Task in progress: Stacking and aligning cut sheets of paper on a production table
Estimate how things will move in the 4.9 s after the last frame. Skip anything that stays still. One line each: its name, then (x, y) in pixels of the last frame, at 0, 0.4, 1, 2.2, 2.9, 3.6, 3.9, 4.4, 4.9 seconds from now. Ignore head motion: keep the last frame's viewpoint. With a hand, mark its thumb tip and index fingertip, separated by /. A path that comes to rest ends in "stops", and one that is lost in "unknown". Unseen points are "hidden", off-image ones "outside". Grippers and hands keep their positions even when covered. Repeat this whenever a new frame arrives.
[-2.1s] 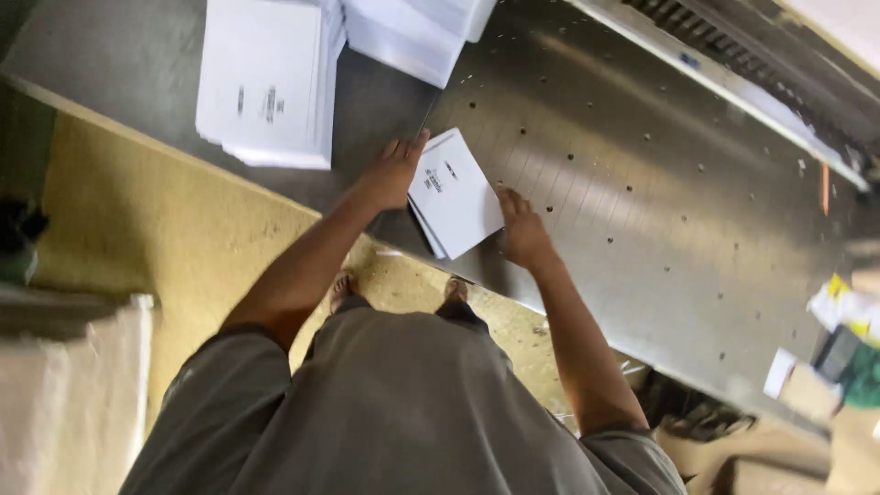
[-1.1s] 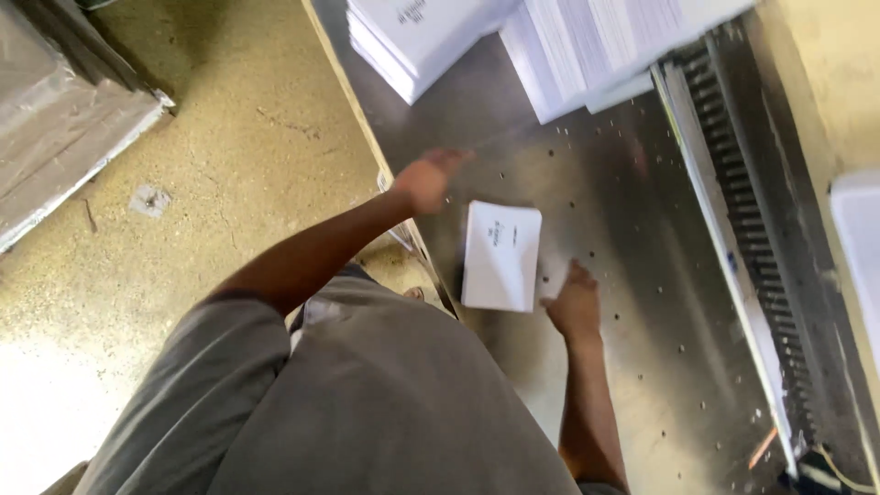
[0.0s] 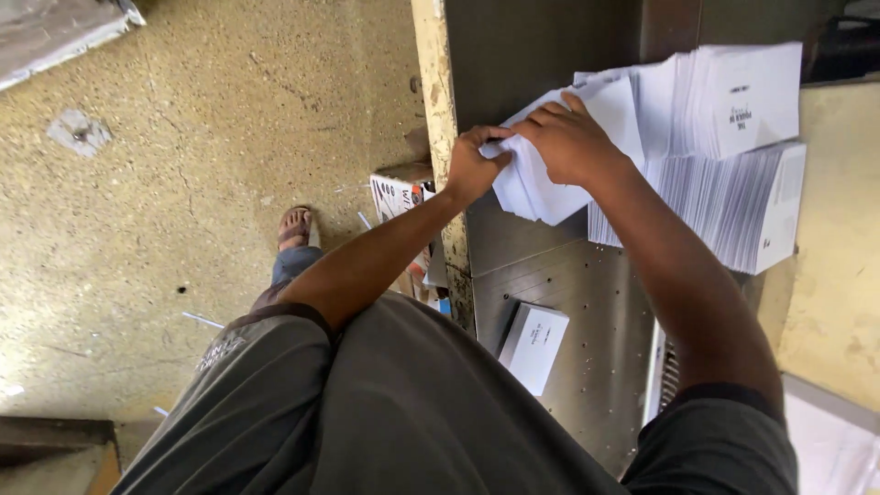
thick stack of printed sheets: (571, 151) (568, 150) (581, 152) (578, 151) (629, 278) (632, 449) (609, 473) (552, 467) (558, 438)
thin bunch of printed sheets: hidden hidden hidden hidden (591, 161) (555, 271) (548, 259) (569, 265) (554, 159)
left hand: (508, 155)/(512, 135) (507, 156)/(496, 135) (506, 158)/(514, 131) (511, 156)/(520, 131) (552, 252)/(588, 191) (516, 296)/(523, 270) (519, 283)/(556, 265) (564, 256)/(563, 260) (523, 114)/(551, 155)
right hand: (557, 161)/(516, 128) (549, 172)/(522, 137) (557, 164)/(547, 152) (564, 167)/(547, 157) (642, 301)/(670, 269) (658, 450)/(670, 456) (633, 473)/(642, 481) (584, 472)/(589, 471) (590, 437)/(594, 433)

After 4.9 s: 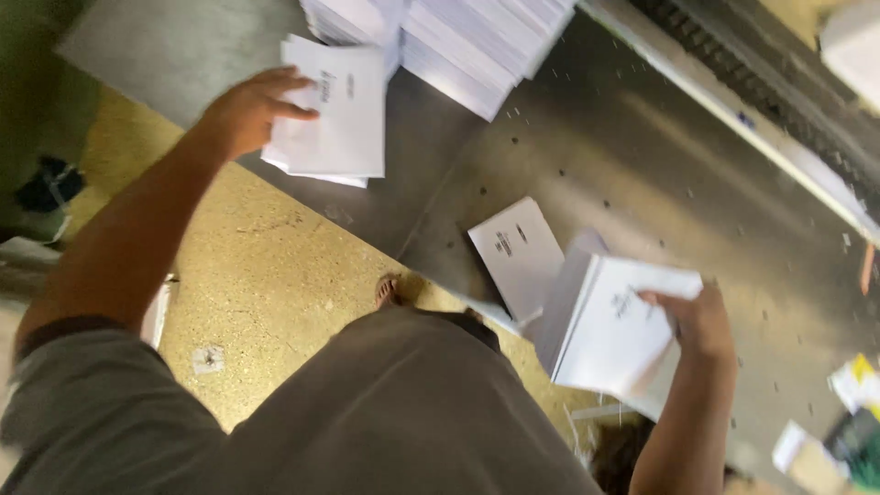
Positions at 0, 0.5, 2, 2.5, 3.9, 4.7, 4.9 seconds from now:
thick stack of printed sheets: (616, 323) (560, 269) (522, 242) stops
left hand: (254, 118)/(316, 115) (383, 214)/(417, 194) (491, 281)/(491, 263) (492, 293)/(493, 266) (508, 268)/(501, 254) (520, 272)/(506, 259) (514, 263)/(509, 250)
right hand: (643, 299)/(653, 288) (555, 222)/(579, 197) (497, 282)/(534, 240) (514, 266)/(540, 235) (524, 259)/(550, 237) (526, 260)/(553, 240) (525, 261)/(547, 235)

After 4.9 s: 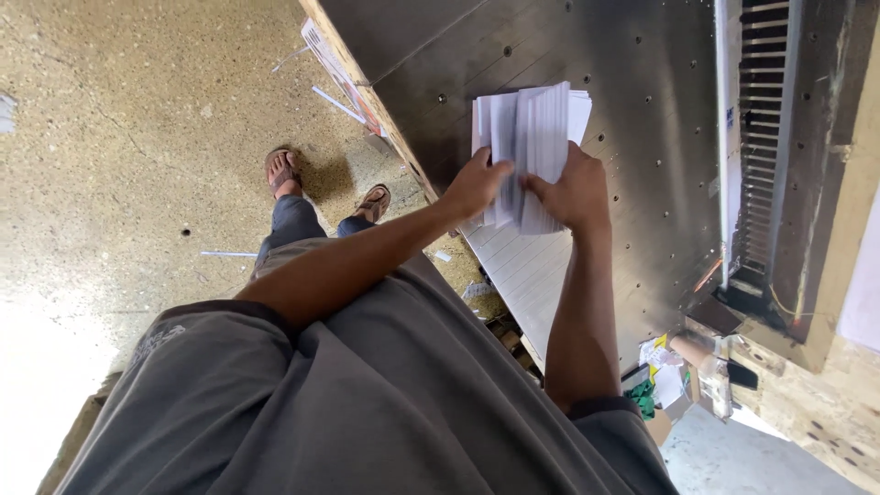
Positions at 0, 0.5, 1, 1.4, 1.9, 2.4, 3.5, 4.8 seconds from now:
thick stack of printed sheets: (527, 155) (536, 163) (550, 284) (653, 312) (605, 274) (628, 326) (647, 284) (635, 351)
left hand: (518, 169)/(506, 152) (531, 191)/(498, 152) (521, 294)/(516, 263) (623, 323)/(636, 281) (576, 282)/(588, 246) (611, 327)/(656, 287) (611, 295)/(641, 259) (600, 341)/(653, 300)
right hand: (525, 172)/(553, 154) (574, 210)/(597, 183) (540, 304)/(534, 305) (633, 333)/(625, 325) (609, 295)/(613, 285) (613, 329)/(663, 317) (626, 303)/(627, 291) (636, 371)/(674, 337)

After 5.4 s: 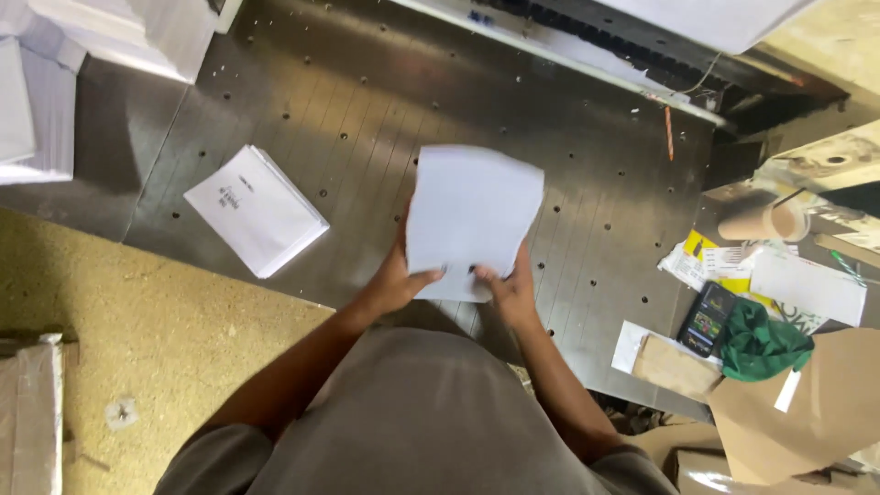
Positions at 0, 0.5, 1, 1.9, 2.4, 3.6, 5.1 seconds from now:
thick stack of printed sheets: (470, 220) (454, 223) (453, 268) (448, 269) (431, 271) (428, 269) (409, 239)
left hand: (444, 271)/(414, 201) (446, 228)/(427, 187) (426, 286)/(403, 220) (412, 289)/(419, 222) (397, 286)/(406, 242) (397, 282)/(398, 246) (364, 261)/(379, 223)
right hand: (476, 267)/(505, 229) (459, 226)/(476, 213) (453, 288)/(488, 233) (443, 291)/(473, 253) (437, 291)/(447, 258) (436, 283)/(455, 252) (424, 265)/(438, 243)

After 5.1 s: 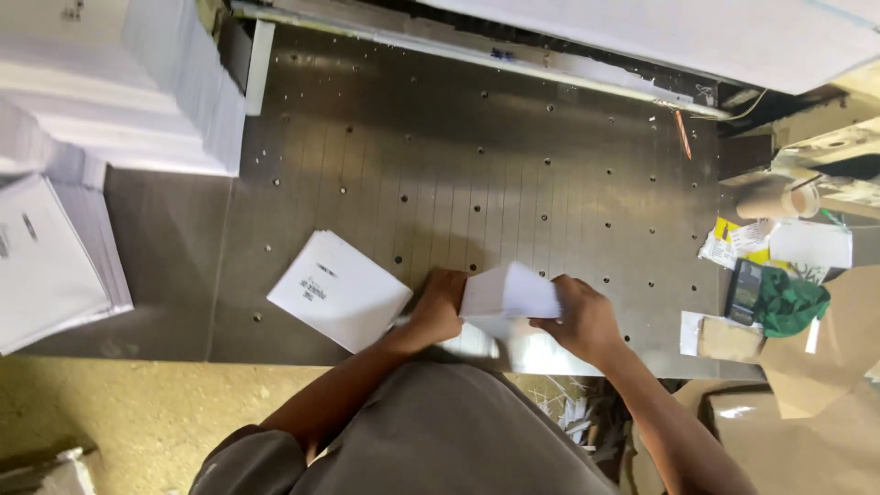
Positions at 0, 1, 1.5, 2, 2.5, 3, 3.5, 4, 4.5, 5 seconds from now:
thick stack of printed sheets: (512, 294) (479, 106) (476, 98) (470, 102) (492, 104) (486, 103) (478, 101) (487, 165) (549, 265) (555, 297)
left hand: (461, 319)/(468, 280) (447, 80)/(434, 96) (442, 76)/(435, 85) (445, 67)/(433, 78) (469, 100)/(452, 114) (453, 94)/(446, 105) (440, 87)/(425, 99) (483, 194)/(468, 203) (524, 284)/(505, 236) (528, 306)/(527, 273)
right hand: (542, 320)/(552, 298) (502, 112)/(514, 106) (506, 88)/(513, 94) (511, 97)/(515, 104) (538, 94)/(541, 95) (518, 105)/(519, 114) (505, 111)/(507, 127) (502, 166)/(505, 175) (540, 289)/(555, 259) (546, 309)/(568, 280)

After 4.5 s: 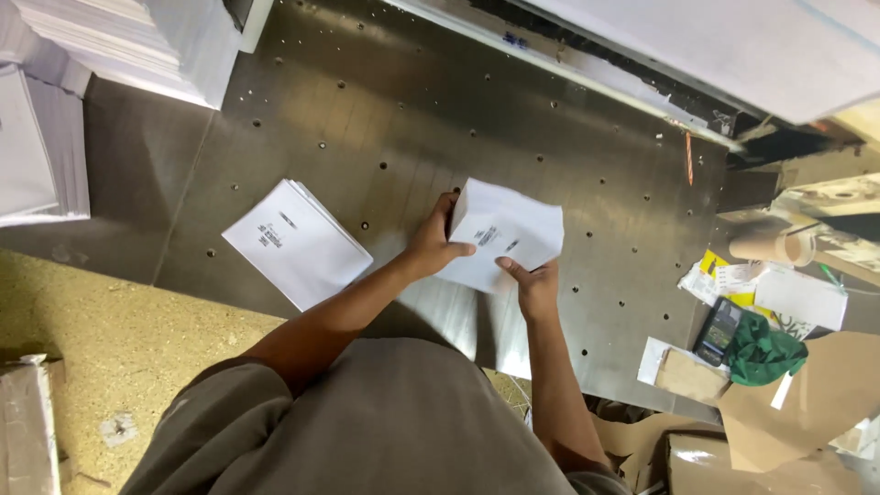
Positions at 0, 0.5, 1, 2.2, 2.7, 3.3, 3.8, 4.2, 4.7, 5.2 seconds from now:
thick stack of printed sheets: (505, 234) (509, 270) (518, 292) (486, 285) (486, 280) (489, 227) (439, 208) (454, 97) (456, 68) (453, 71)
left hand: (475, 247)/(466, 196) (480, 274)/(483, 239) (462, 293)/(460, 268) (457, 295)/(472, 259) (455, 277)/(447, 237) (426, 229)/(372, 175) (426, 235)/(408, 225) (427, 120)/(410, 108) (430, 61)/(426, 73) (430, 69)/(419, 80)
right hand: (490, 255)/(514, 231) (497, 281)/(526, 256) (499, 301)/(500, 280) (498, 302)/(503, 265) (492, 290)/(487, 271) (489, 224)/(524, 217) (464, 225)/(462, 232) (459, 131)/(465, 136) (469, 80)/(474, 87) (469, 82)/(475, 95)

